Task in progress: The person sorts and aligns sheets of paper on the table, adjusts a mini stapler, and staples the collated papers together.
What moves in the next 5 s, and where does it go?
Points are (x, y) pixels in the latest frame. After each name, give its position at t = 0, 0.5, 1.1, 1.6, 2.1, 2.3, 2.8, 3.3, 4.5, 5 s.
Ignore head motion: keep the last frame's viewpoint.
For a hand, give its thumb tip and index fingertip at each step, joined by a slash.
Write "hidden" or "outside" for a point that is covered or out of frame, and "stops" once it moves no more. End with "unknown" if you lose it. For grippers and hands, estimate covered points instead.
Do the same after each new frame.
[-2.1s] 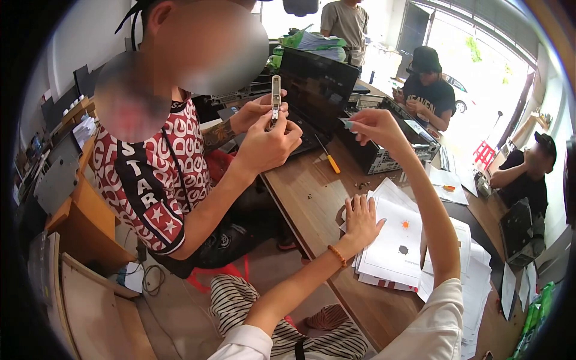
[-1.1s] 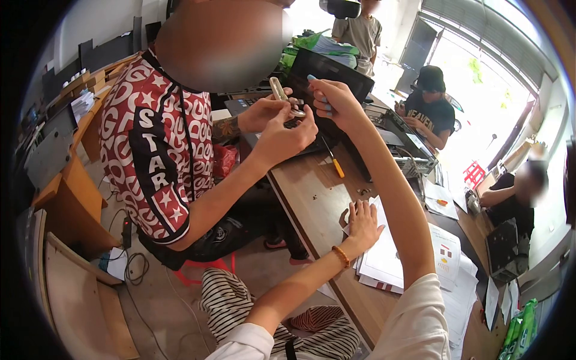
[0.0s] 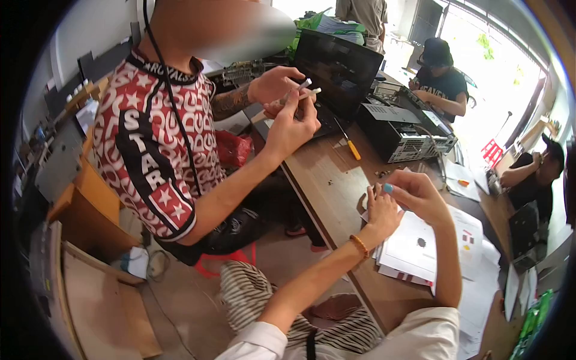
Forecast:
cream mini stapler: (299, 94) (299, 94) (299, 94) (299, 94) (299, 94) (299, 94) (299, 94) (326, 110) (426, 153) (448, 185)
left hand: (402, 212)/(391, 189) (402, 210)/(389, 191) (404, 207)/(388, 193) (401, 207)/(391, 187) (398, 209)/(389, 190) (401, 209)/(390, 187) (401, 209)/(390, 188) (397, 210)/(390, 189) (417, 194)/(417, 175) (442, 159)/(441, 186)
right hand: (389, 184)/(387, 189) (395, 184)/(392, 190) (395, 181)/(391, 190) (365, 132)/(359, 127) (332, 94)/(297, 91) (345, 89)/(325, 89) (354, 116)/(345, 119) (339, 108)/(339, 105) (446, 135)/(438, 129) (447, 177)/(442, 163)

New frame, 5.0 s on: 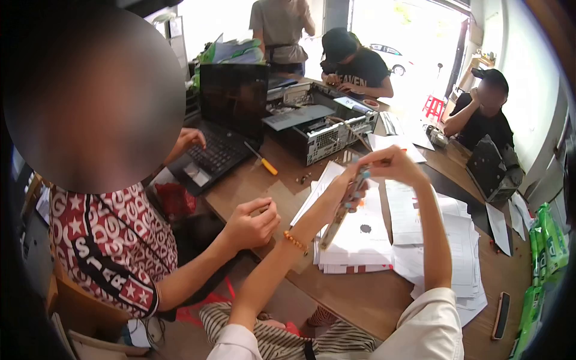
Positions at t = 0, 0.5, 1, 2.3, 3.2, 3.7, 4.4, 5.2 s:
cream mini stapler: (344, 209) (343, 187) (355, 182) (338, 180) (348, 191) stops
left hand: (355, 161)/(363, 186) (329, 163)/(338, 164) (331, 159)/(340, 159) (318, 159)/(320, 153) (350, 183)/(346, 172) (351, 180)/(348, 174) (349, 185)/(347, 170) (353, 186)/(350, 178)
right hand: (367, 176)/(357, 164) (347, 160)/(340, 152) (345, 159)/(345, 151) (345, 177)/(341, 172) (355, 166)/(354, 164) (350, 178)/(349, 176) (350, 173)/(348, 170) (350, 170)/(350, 170)

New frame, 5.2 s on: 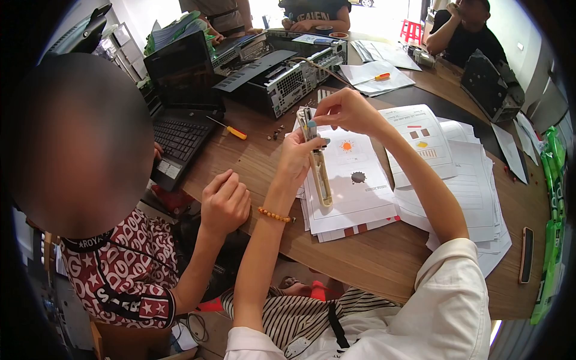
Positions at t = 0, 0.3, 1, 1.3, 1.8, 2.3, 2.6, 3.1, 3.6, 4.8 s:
cream mini stapler: (316, 157) (315, 157) (310, 164) (330, 265) (328, 331) (328, 327) (326, 324) (323, 319) (297, 289) (361, 129)
left hand: (325, 138)/(321, 128) (321, 136)/(318, 127) (305, 137)/(310, 133) (332, 242)/(332, 219) (303, 297)/(329, 287) (333, 315)/(338, 280) (311, 291)/(340, 278) (306, 291)/(321, 272) (288, 274)/(283, 259) (330, 112)/(370, 124)
right hand: (316, 121)/(318, 120) (313, 126)/(314, 120) (320, 116)/(319, 116) (321, 113)/(318, 115) (318, 121)/(317, 119) (322, 122)/(320, 119) (323, 122)/(321, 120) (324, 124)/(322, 123) (329, 124)/(326, 125) (343, 123)/(337, 116)

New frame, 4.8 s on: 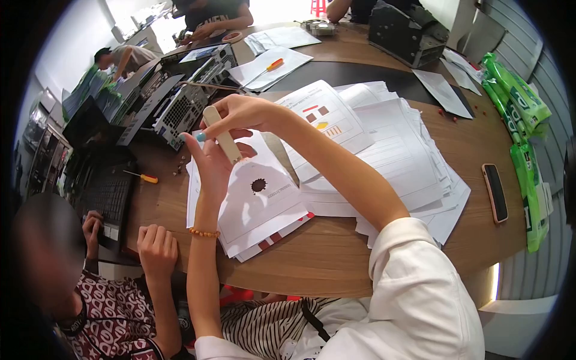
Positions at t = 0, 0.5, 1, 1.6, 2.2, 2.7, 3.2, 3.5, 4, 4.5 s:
cream mini stapler: (222, 135) (349, 89) (453, 151) (460, 165) stops
worksheet with brown squares and yellow shapes: (324, 121) (324, 121) (324, 121) (311, 117) (239, 189) (244, 200) (243, 194) (243, 193) (210, 176) (213, 230)
white worksheet with a printed table: (396, 166) (396, 166) (396, 166) (389, 161) (414, 92) (252, 143) (305, 98) (355, 81) (371, 81) (239, 162)
left hand: (181, 134)/(240, 123) (224, 129)/(244, 134) (275, 148)/(277, 145) (307, 146)/(300, 128) (241, 233)/(239, 210) (269, 244)/(252, 222) (256, 238)/(249, 222) (245, 234)/(247, 222) (175, 225)/(178, 215) (226, 251)/(230, 238)
right hand: (203, 137)/(205, 129) (327, 101)/(335, 75) (444, 153)/(458, 145) (411, 221)/(396, 191) (431, 144)/(430, 128) (309, 172)/(283, 158) (357, 120)/(334, 95) (377, 101)/(370, 76) (398, 79)/(396, 69) (280, 205)/(251, 191)

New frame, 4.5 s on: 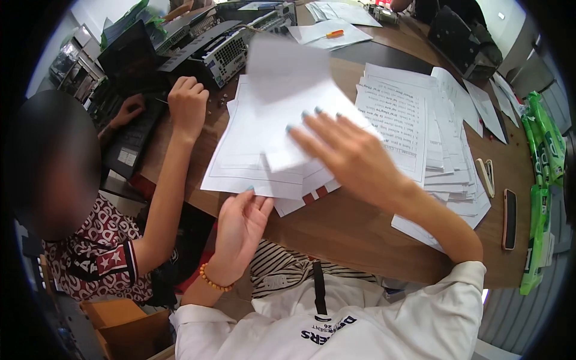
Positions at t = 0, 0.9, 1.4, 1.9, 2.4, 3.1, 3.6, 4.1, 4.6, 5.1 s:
worksheet with brown squares and yellow shapes: (243, 162) (281, 177) hidden hidden hidden hidden hidden hidden hidden hidden
white worksheet with a printed table: (292, 99) (343, 62) (290, 118) (303, 137) stops
white sheet with faint text: (486, 111) (486, 111) (486, 111) (489, 107) (497, 127) (473, 111) (473, 147) stops
worksheet with bold sentence lines: (394, 121) (394, 121) (394, 121) (394, 121) (394, 121) (394, 121) (394, 121) (481, 80) (285, 67) (254, 147)
left hand: (250, 188)/(257, 176) (241, 253)/(253, 226) (290, 165)/(288, 139) (281, 155)/(285, 147) (285, 151)/(285, 145) (311, 137)/(295, 135) (365, 182)/(376, 136) (313, 85)/(336, 94) (214, 74)/(250, 88) (190, 112)/(240, 109)
right hand: (323, 151)/(300, 127) (394, 82)/(396, 50) (306, 169)/(316, 147) (486, 129)/(484, 118) (525, 131)/(524, 121) (488, 159)/(485, 137) (415, 196)/(408, 178) (529, 124)/(525, 110) (348, 143)/(338, 141) (326, 208)/(319, 206)

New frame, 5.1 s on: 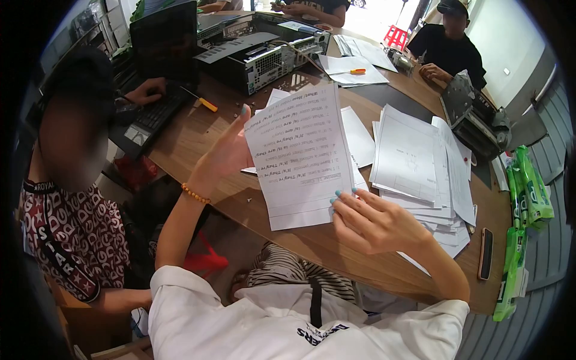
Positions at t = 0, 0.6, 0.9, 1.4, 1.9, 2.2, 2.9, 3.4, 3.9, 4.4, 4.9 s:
worksheet with bold sentence lines: (299, 155) (320, 151) (440, 228) (343, 199) (307, 165) (308, 158) (310, 153) (306, 158) (267, 164) (271, 157) (230, 138)
left hand: (242, 105)/(282, 119) (266, 121)/(268, 105) (266, 311)/(278, 310) (349, 281)/(337, 230) (292, 140)/(286, 127) (294, 131)/(291, 118) (303, 117)/(307, 102) (302, 104)/(305, 92) (265, 95)/(272, 92) (240, 89)/(251, 81) (204, 55)/(207, 64)
right hand: (350, 219)/(346, 216) (381, 206)/(379, 204) (470, 147)/(471, 148) (415, 194)/(415, 192) (374, 140)/(367, 143) (329, 129)/(343, 123) (336, 118)/(337, 116) (339, 109)/(335, 107) (340, 160)/(337, 116) (311, 164)/(309, 141) (312, 158)/(303, 137)

